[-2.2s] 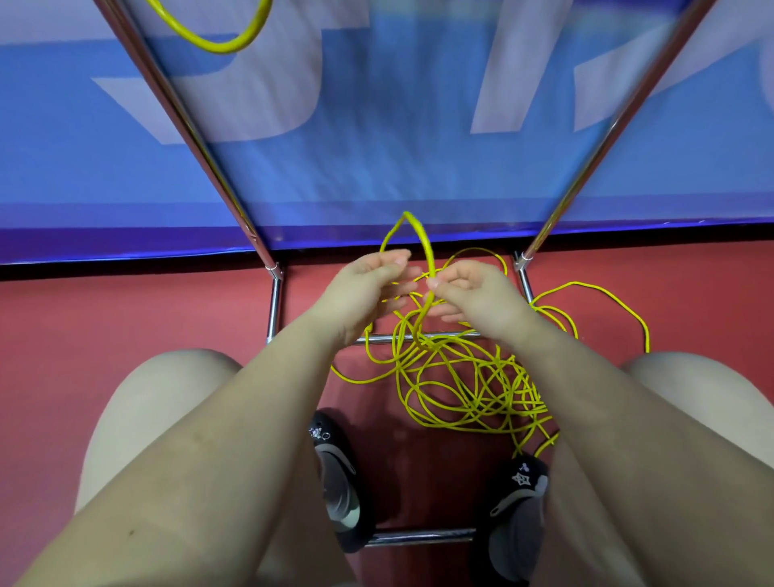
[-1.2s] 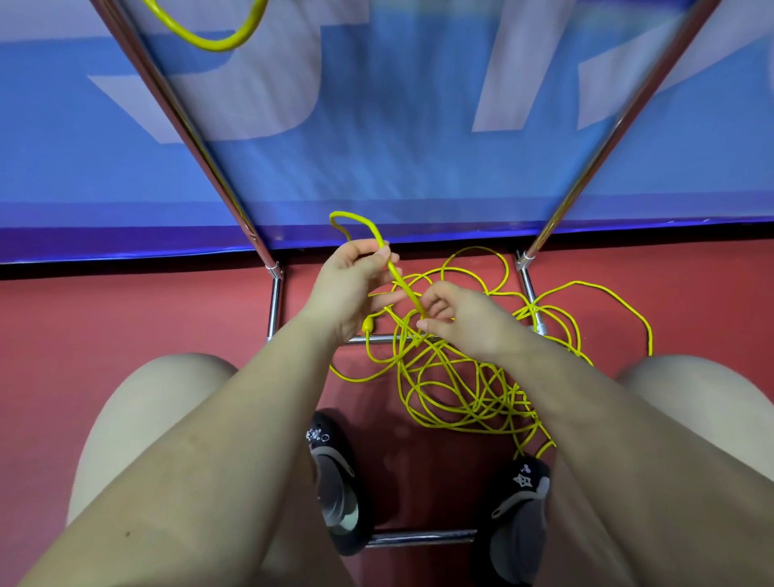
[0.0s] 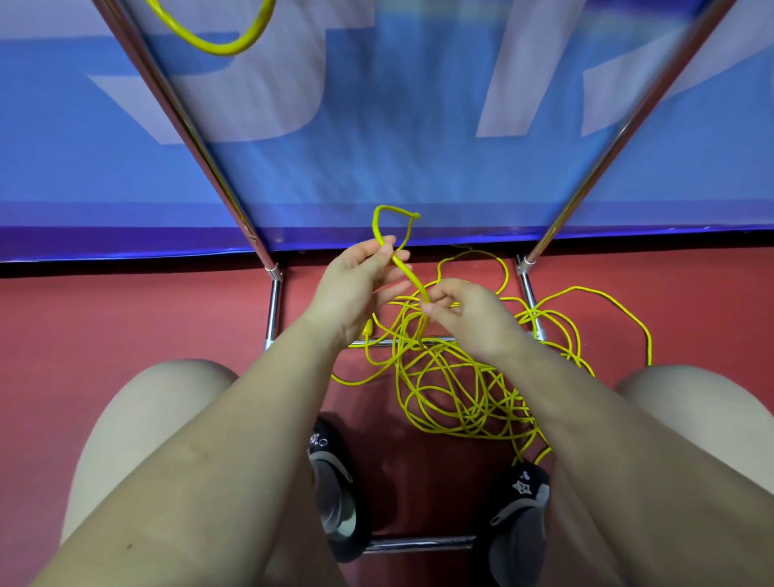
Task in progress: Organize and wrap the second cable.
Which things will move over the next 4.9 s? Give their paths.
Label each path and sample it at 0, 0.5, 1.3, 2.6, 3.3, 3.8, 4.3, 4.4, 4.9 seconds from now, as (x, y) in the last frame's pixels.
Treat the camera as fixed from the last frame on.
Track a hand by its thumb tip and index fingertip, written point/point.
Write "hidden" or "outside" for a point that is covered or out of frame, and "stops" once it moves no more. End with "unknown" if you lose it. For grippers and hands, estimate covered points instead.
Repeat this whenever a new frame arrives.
loose yellow cable: (447, 361) (457, 361) (456, 361) (461, 364) (456, 367) (462, 366) (459, 367) (456, 371) (452, 366)
left hand: (390, 246)/(397, 241) (423, 298)/(430, 298) (424, 295)/(435, 296) (442, 306)/(449, 293) (390, 248)/(393, 253) (429, 271)/(444, 277) (418, 262)/(425, 275) (400, 250)/(410, 262) (379, 239)/(393, 241)
right hand: (419, 304)/(422, 302) (464, 247)/(453, 247) (450, 266)/(447, 270) (474, 249)/(471, 251) (434, 325)/(429, 310) (447, 272)/(444, 270) (451, 266)/(441, 260) (433, 299)/(427, 299) (440, 305)/(447, 314)

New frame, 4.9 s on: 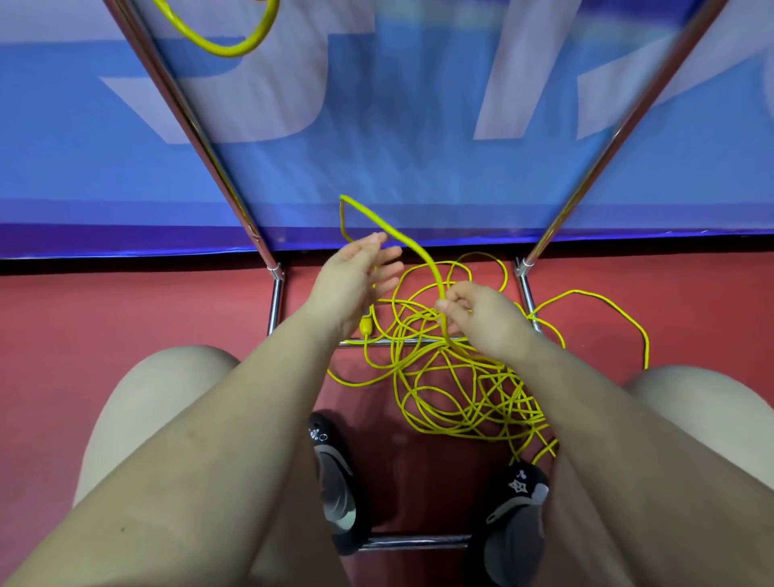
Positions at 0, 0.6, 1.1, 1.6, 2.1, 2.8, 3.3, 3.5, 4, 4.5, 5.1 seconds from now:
loose yellow cable: (447, 361) (450, 359) (443, 364) (448, 358) (460, 367) (453, 355) (459, 350) (462, 351) (453, 358) (452, 356) (466, 359)
left hand: (377, 235)/(391, 237) (433, 283)/(441, 288) (389, 246)/(399, 251) (380, 238)/(386, 228) (446, 294)/(451, 299) (394, 231)/(408, 240) (449, 265)/(463, 287) (445, 270)/(458, 281) (372, 222)/(387, 232) (362, 224)/(374, 222) (451, 298)/(455, 297)
right hand: (436, 301)/(443, 309) (474, 237)/(459, 244) (427, 340)/(429, 323) (436, 307)/(445, 315) (472, 246)/(459, 253) (450, 318)/(452, 310) (462, 245)/(462, 248) (482, 225)/(476, 229) (435, 321)/(436, 303) (432, 295)/(442, 298) (480, 225)/(472, 230)

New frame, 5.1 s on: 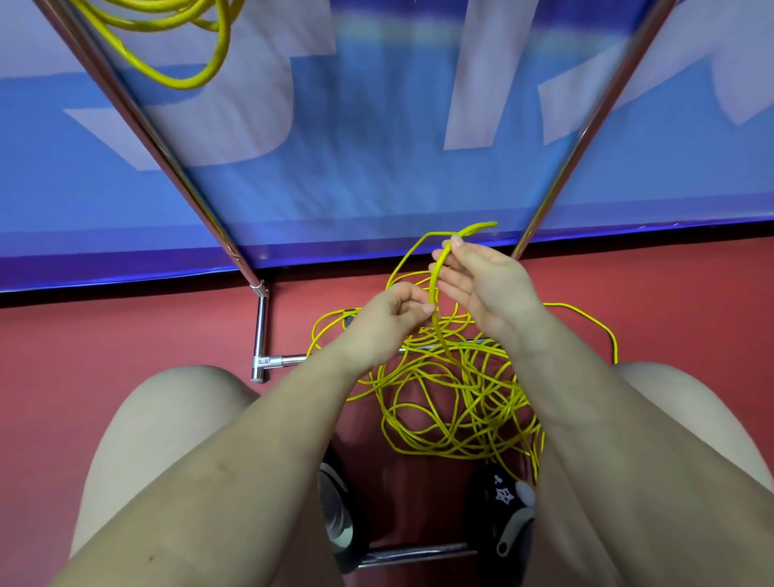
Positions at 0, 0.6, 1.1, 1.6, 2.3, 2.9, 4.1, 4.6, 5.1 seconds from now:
loose yellow cable: (445, 369) (441, 369) (444, 366) (447, 365) (439, 368) (432, 366) (430, 364) (428, 369) (430, 371)
left hand: (428, 309)/(431, 308) (368, 242)/(373, 246) (421, 292)/(436, 296) (396, 261)/(407, 265) (425, 312)/(433, 304) (382, 249)/(394, 254) (367, 237)/(381, 239) (416, 307)/(424, 308) (374, 249)/(384, 255)
right hand: (450, 236)/(443, 242) (417, 327)/(417, 316) (448, 248)/(442, 251) (430, 275)/(422, 274) (443, 247)/(433, 250) (412, 320)/(413, 319) (415, 317)/(416, 316) (439, 249)/(436, 262) (413, 319)/(413, 310)

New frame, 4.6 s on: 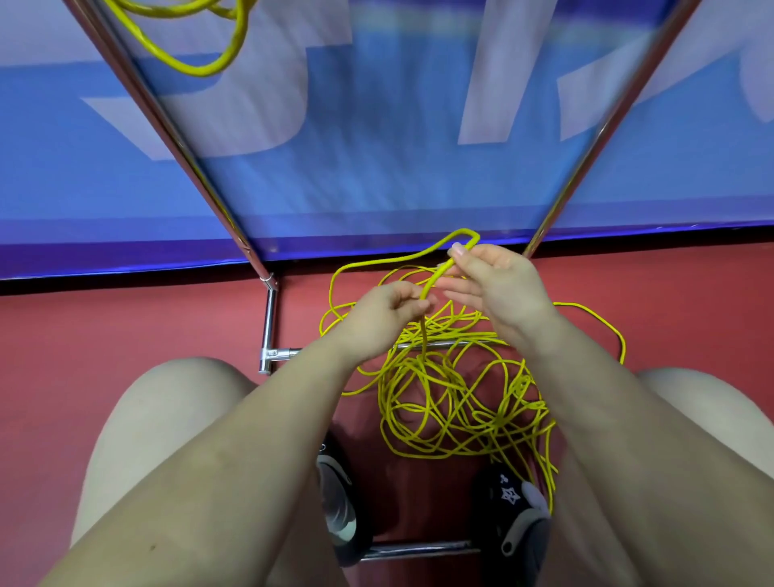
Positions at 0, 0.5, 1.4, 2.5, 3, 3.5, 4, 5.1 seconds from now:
left hand: (426, 302)/(434, 303) (385, 243)/(396, 250) (429, 299)/(430, 300) (414, 277)/(418, 276) (387, 247)/(398, 242) (437, 295)/(435, 303) (378, 242)/(386, 250) (448, 299)/(451, 317)
right hand: (452, 244)/(449, 257) (423, 315)/(423, 305) (473, 232)/(462, 237) (439, 268)/(434, 261) (424, 304)/(434, 300) (453, 244)/(447, 244) (468, 275)/(465, 278) (466, 241)/(466, 244)

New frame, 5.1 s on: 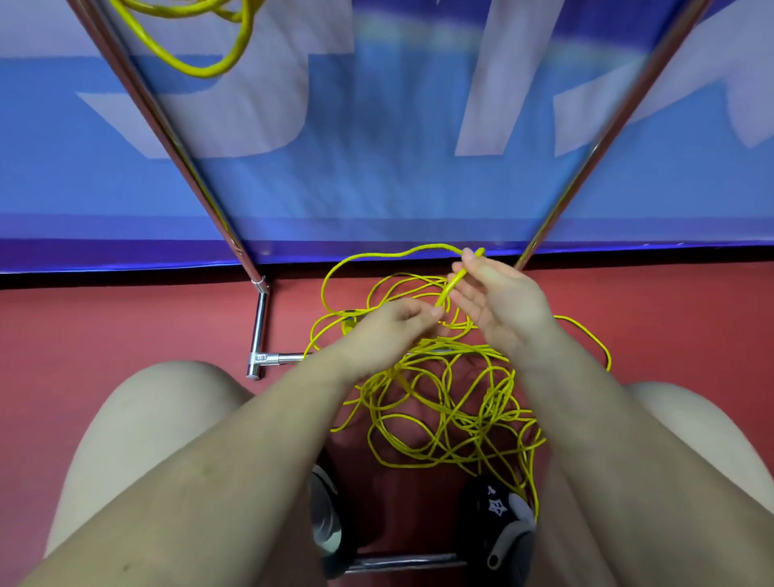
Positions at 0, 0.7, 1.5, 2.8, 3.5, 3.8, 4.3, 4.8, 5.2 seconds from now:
loose yellow cable: (441, 369) (423, 373) (421, 368) (430, 375) (434, 371) (430, 371) (420, 372) (428, 368) (422, 370)
left hand: (442, 308)/(445, 327) (354, 236)/(363, 238) (391, 279)/(403, 278) (412, 295)/(409, 298) (426, 336)/(432, 320) (423, 317)/(422, 314) (381, 258)/(389, 267) (422, 328)/(427, 321) (384, 257)/(396, 256)
right hand: (462, 252)/(462, 254) (410, 328)/(421, 331) (424, 285)/(420, 282) (438, 269)/(430, 275) (452, 266)/(451, 275) (458, 258)/(449, 263) (416, 329)/(417, 320) (461, 256)/(453, 263) (418, 323)/(417, 322)

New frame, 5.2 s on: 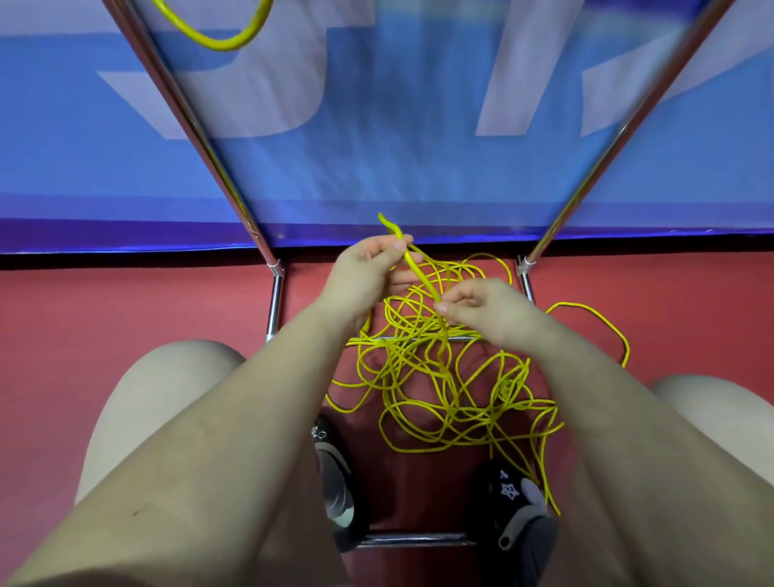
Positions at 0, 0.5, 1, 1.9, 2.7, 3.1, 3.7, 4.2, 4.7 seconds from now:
left hand: (402, 239)/(413, 238) (446, 302)/(455, 306) (409, 258)/(415, 256) (428, 297)/(435, 299) (441, 296)/(449, 295) (416, 264)/(423, 258) (419, 260)/(433, 253) (423, 278)/(437, 269) (418, 267)/(433, 261)
right hand: (434, 307)/(433, 306) (477, 239)/(474, 252) (425, 324)/(427, 317) (484, 239)/(479, 242) (475, 244)/(470, 253) (436, 288)/(431, 280) (445, 263)/(451, 267) (451, 262)/(446, 267) (452, 259)/(445, 262)

